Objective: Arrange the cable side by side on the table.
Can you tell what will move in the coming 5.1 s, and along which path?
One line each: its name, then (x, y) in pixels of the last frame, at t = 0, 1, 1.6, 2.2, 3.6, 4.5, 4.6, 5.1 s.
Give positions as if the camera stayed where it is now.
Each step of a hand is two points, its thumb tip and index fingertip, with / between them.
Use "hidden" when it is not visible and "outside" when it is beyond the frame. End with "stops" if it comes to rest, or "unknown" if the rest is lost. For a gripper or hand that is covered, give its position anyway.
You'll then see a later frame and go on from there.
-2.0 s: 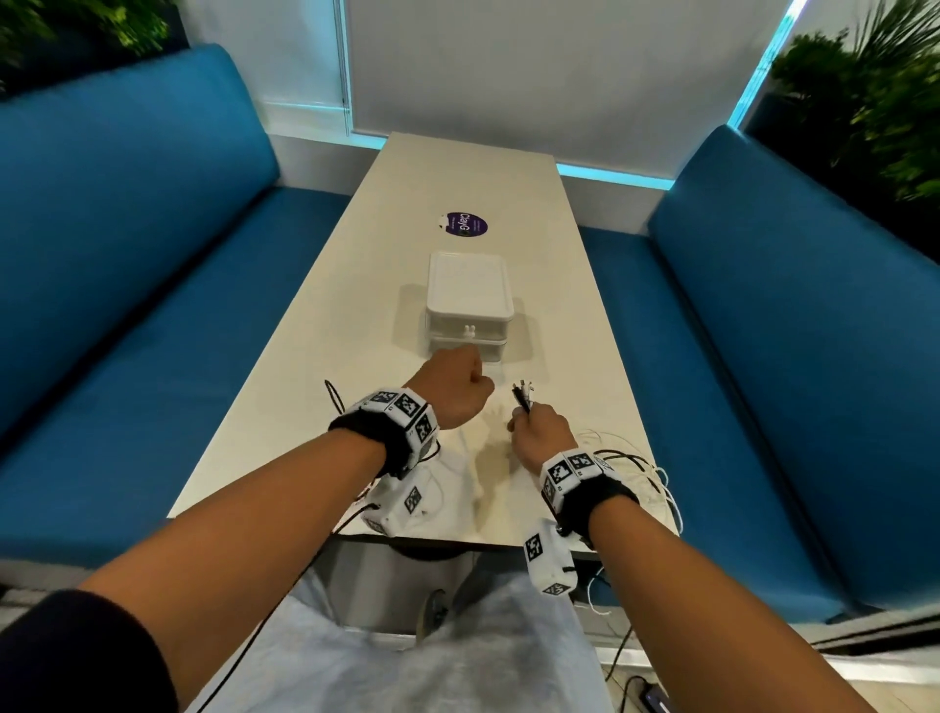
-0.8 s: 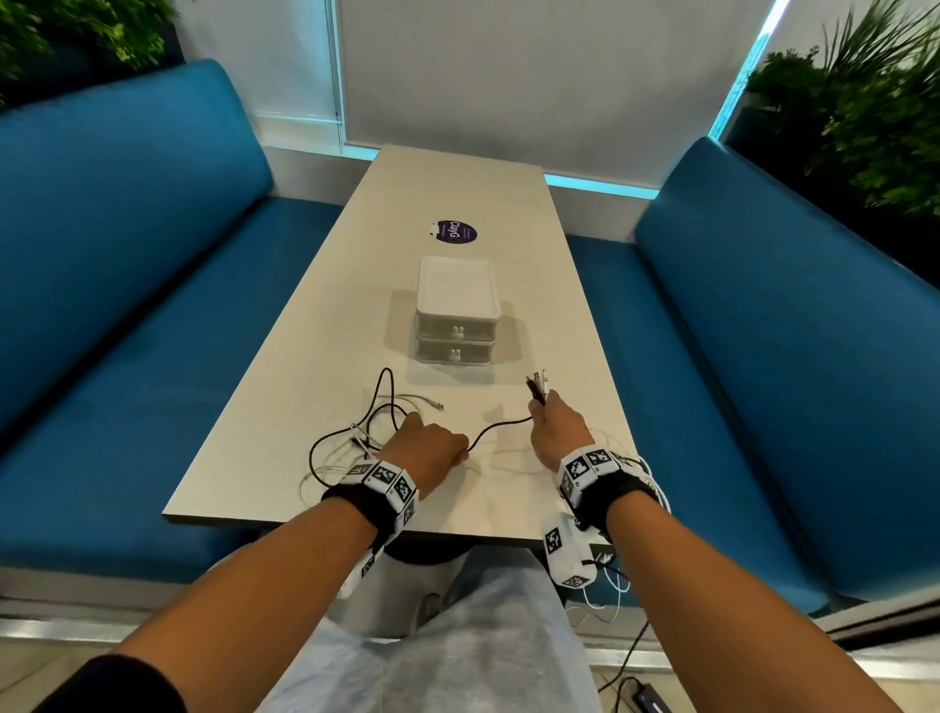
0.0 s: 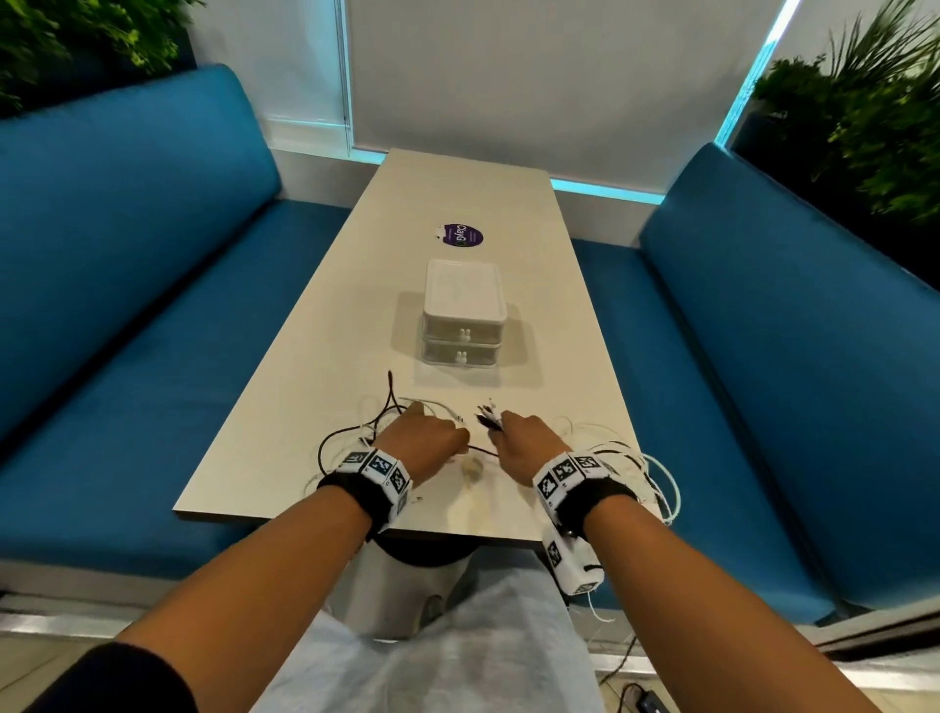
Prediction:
bundle of black and white cables: (492, 429) (506, 429) (506, 414) (542, 421) (534, 413) (504, 426) (512, 425) (549, 425)
left hand: (453, 443)/(456, 443) (461, 435)/(445, 437) (460, 429)/(459, 429) (418, 448)/(415, 446) (450, 437)/(439, 440) (474, 432)/(458, 431) (469, 428)/(453, 431) (444, 441)/(437, 447)
right hand: (493, 430)/(503, 433) (512, 438)/(521, 439) (504, 419)/(505, 414) (552, 427)/(561, 427) (532, 415)/(542, 419) (498, 433)/(499, 441) (505, 431)/(512, 435) (554, 433)/(563, 438)

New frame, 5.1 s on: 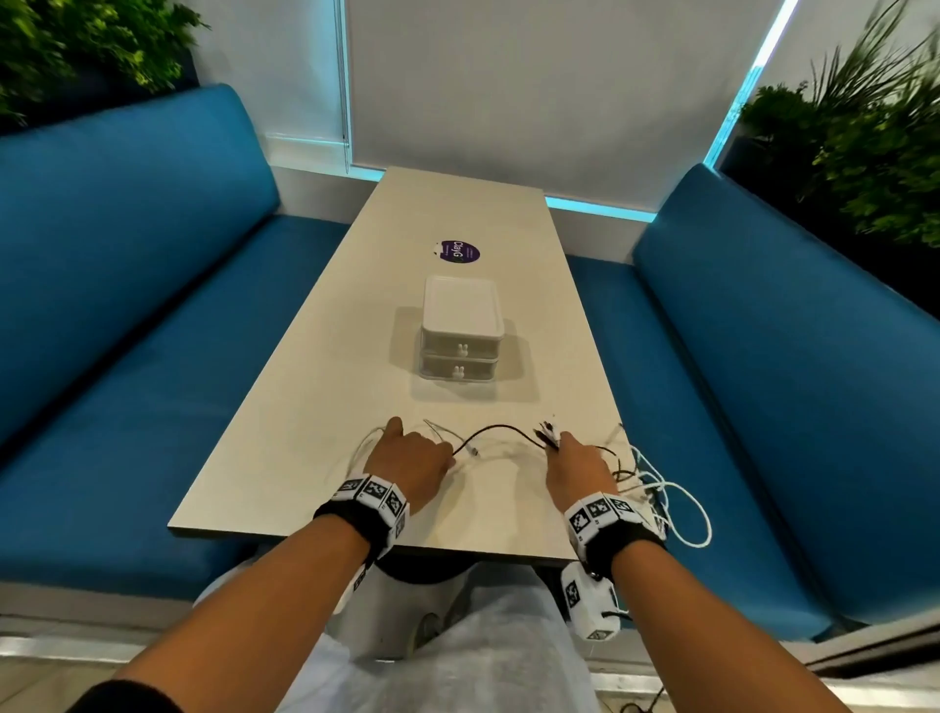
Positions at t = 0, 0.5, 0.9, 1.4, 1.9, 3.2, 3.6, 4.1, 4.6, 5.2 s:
bundle of black and white cables: (546, 440) (496, 443) (511, 441) (498, 441) (546, 439) (591, 442) (544, 468) (531, 446) (529, 443) (527, 424)
left hand: (442, 456)/(435, 462) (466, 451)/(465, 456) (455, 446)/(442, 449) (469, 447)/(457, 445) (418, 454)/(407, 443) (433, 442)/(443, 429) (492, 479)/(492, 454) (435, 428)/(443, 419) (429, 432)/(430, 429) (499, 450)/(491, 457)
right hand: (551, 448)/(560, 453) (490, 452)/(488, 456) (506, 447)/(509, 445) (488, 447)/(489, 446) (551, 447)/(556, 449) (602, 458)/(606, 468) (531, 488)/(538, 491) (519, 455)/(513, 473) (511, 450)/(506, 473) (505, 428)/(503, 425)

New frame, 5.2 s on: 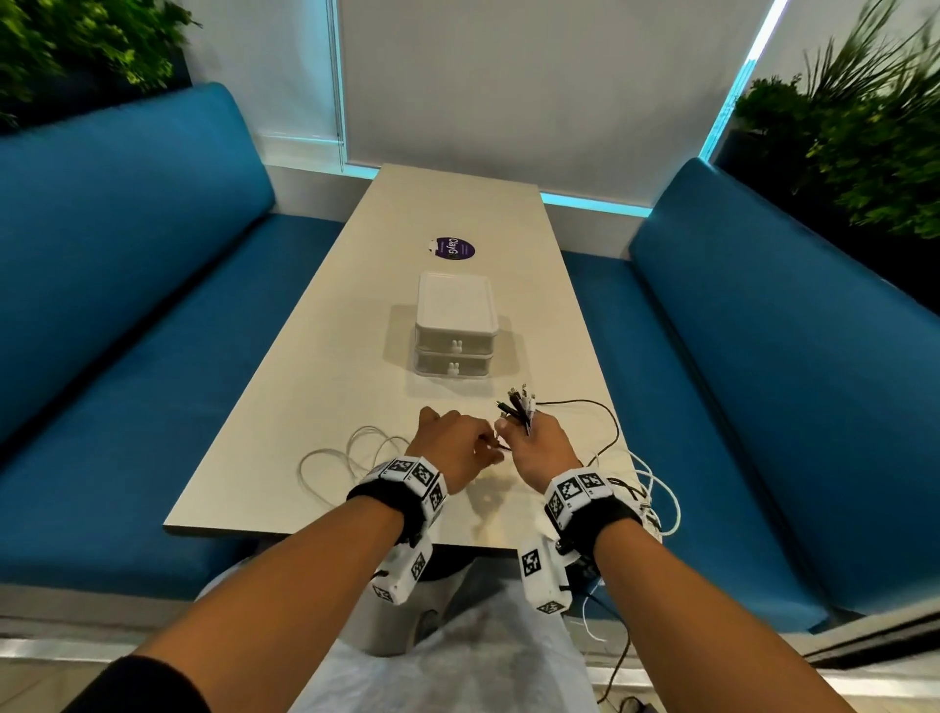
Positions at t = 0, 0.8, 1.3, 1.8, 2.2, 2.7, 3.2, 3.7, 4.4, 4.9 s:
bundle of black and white cables: (521, 419) (525, 431) (494, 420) (490, 435) (536, 424) (493, 433) (531, 427) (492, 441) (499, 434) (512, 442)
left hand: (493, 445)/(486, 452) (449, 464)/(450, 470) (468, 463)/(460, 464) (465, 456)/(455, 461) (448, 451)/(434, 468) (470, 443)/(467, 455) (448, 440)/(438, 452) (475, 453)/(463, 464) (466, 437)/(462, 448) (454, 437)/(433, 453)
right hand: (499, 423)/(497, 420) (522, 439)/(526, 441) (485, 424)/(480, 434) (487, 438)/(494, 445) (538, 428)/(545, 432) (488, 446)/(485, 455) (540, 437)/(542, 437) (489, 453)/(486, 455) (493, 440)/(491, 440) (516, 449)/(516, 446)

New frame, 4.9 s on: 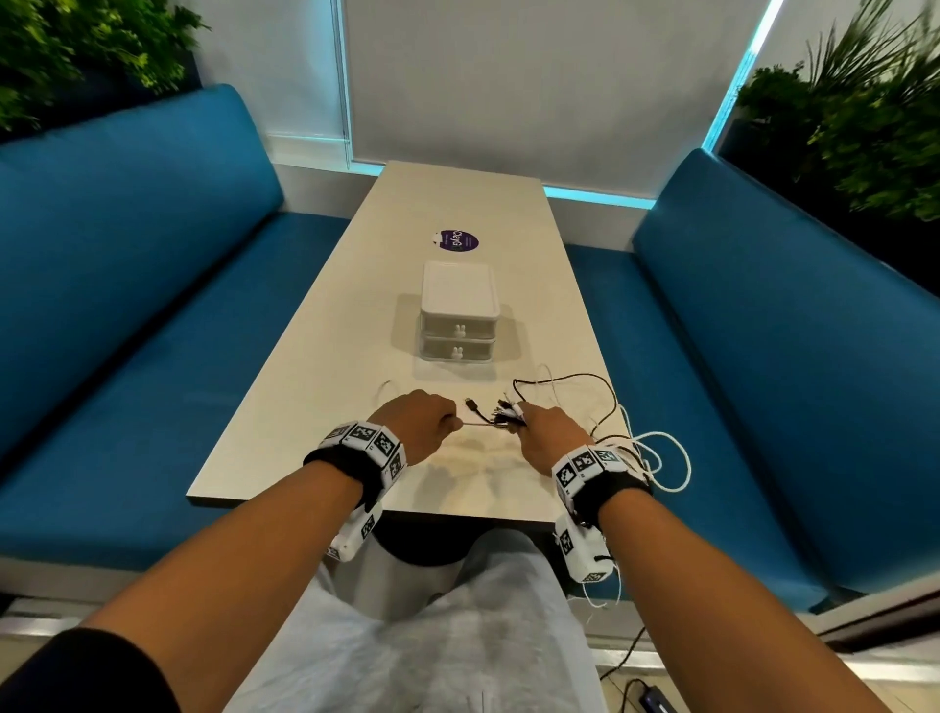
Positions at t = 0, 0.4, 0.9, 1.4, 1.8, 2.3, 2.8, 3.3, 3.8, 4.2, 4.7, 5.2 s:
bundle of black and white cables: (513, 419) (543, 407) (510, 423) (534, 399) (494, 417) (530, 411) (498, 433) (501, 409) (481, 422) (469, 411) (465, 391) (465, 386)
left hand: (457, 414)/(438, 429) (451, 429)/(440, 436) (456, 419)/(444, 428) (441, 410)/(431, 419) (471, 426)/(460, 429) (448, 421)/(439, 432) (454, 437)/(451, 441) (504, 395)/(498, 398) (468, 386)/(459, 407) (446, 373)/(434, 398) (444, 368)/(419, 409) (474, 373)/(461, 426)
right hand: (517, 426)/(518, 424) (546, 413)/(545, 412) (509, 434)/(511, 437) (532, 403)/(539, 407) (486, 426)/(482, 441) (534, 417)/(540, 419) (499, 439)/(502, 443) (490, 417)/(486, 420) (452, 448)/(467, 436) (460, 425)/(477, 426) (474, 400)/(485, 414) (472, 394)/(480, 403)

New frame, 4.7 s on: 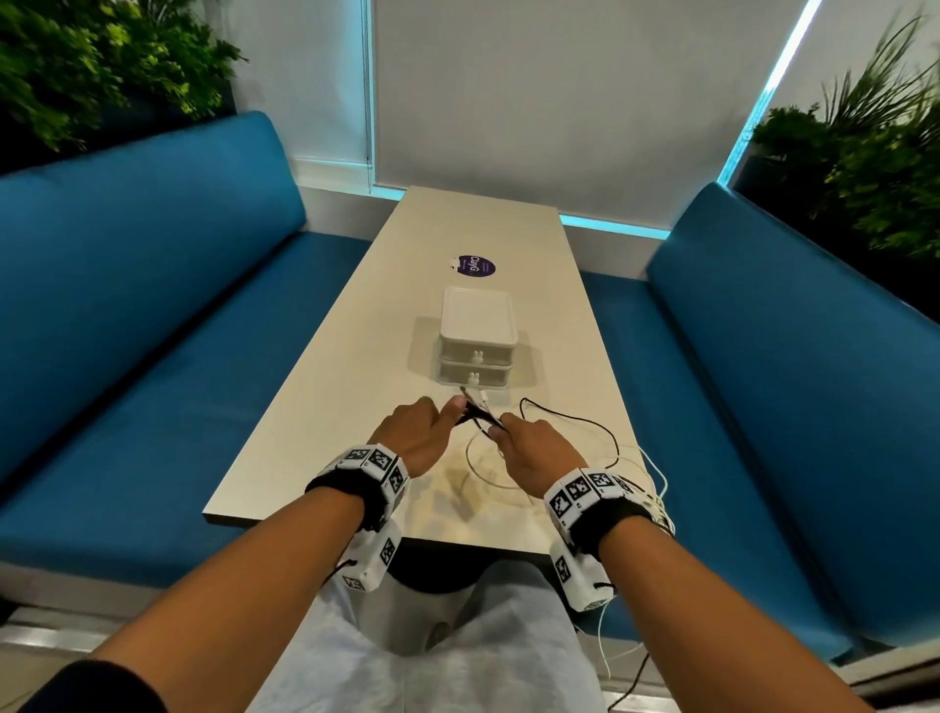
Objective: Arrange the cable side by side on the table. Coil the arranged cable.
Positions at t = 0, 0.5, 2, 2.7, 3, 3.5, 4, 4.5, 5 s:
bundle of black and white cables: (483, 419) (484, 414) (487, 465) (466, 459) (470, 461) (452, 464) (418, 469) (441, 472) (491, 470)
left hand: (463, 396)/(436, 434) (494, 401)/(478, 454) (459, 475)/(444, 448) (366, 432)/(356, 431) (353, 447)/(346, 446) (357, 449)/(346, 445) (370, 471)/(363, 465) (377, 465)/(365, 460) (367, 449)/(358, 445)
right hand: (492, 428)/(503, 443) (491, 422)/(497, 431) (508, 496)/(517, 468) (555, 490)/(571, 474) (617, 488)/(599, 464) (529, 465)/(529, 430) (434, 455)/(394, 438) (483, 463)/(489, 457) (627, 465)/(625, 471)

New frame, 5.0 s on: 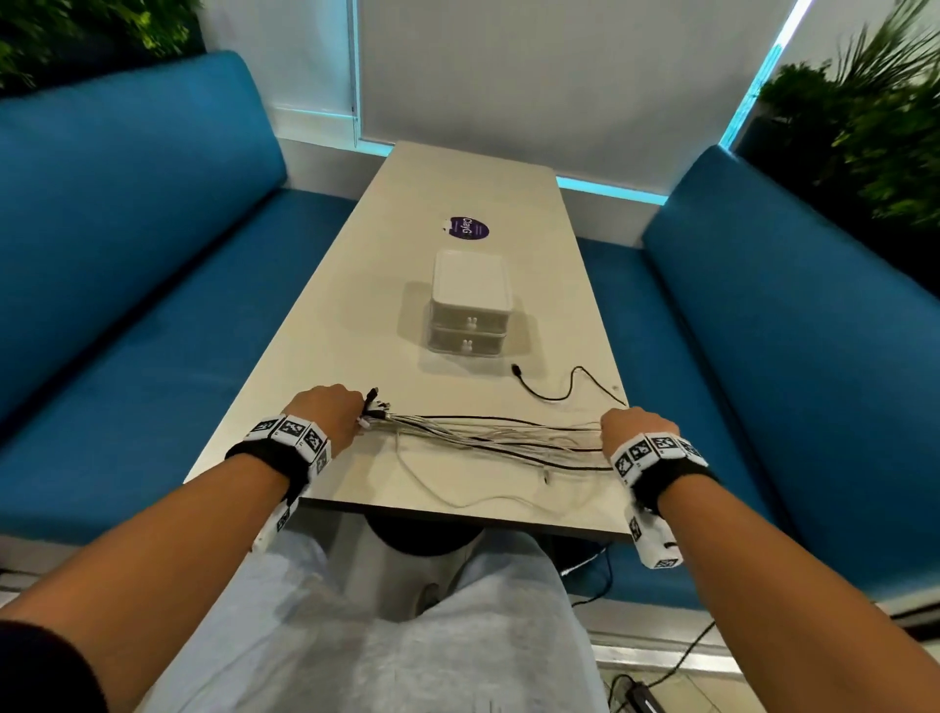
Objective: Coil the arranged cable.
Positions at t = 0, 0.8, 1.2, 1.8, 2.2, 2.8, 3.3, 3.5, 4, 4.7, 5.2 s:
bundle of black and white cables: (485, 440) (475, 415) (481, 419) (453, 414) (465, 406) (486, 413) (473, 416) (470, 415) (480, 410) (495, 414) (469, 409)
left hand: (356, 419)/(347, 414) (320, 368)/(322, 373) (315, 370)/(314, 379) (319, 374)/(317, 377) (315, 368)/(314, 373) (332, 369)/(333, 373) (336, 377)/(336, 379) (334, 377)/(335, 379) (328, 372)/(328, 377) (333, 375)/(333, 382) (339, 389)/(339, 392)
right hand: (622, 435)/(619, 441) (627, 431)/(626, 434) (650, 444)/(657, 447) (534, 460)/(534, 440) (564, 453)/(592, 445) (660, 469)/(655, 475) (572, 456)/(559, 454) (581, 460)/(560, 458) (641, 460)/(629, 457) (693, 501)/(685, 499) (564, 423)/(529, 386)

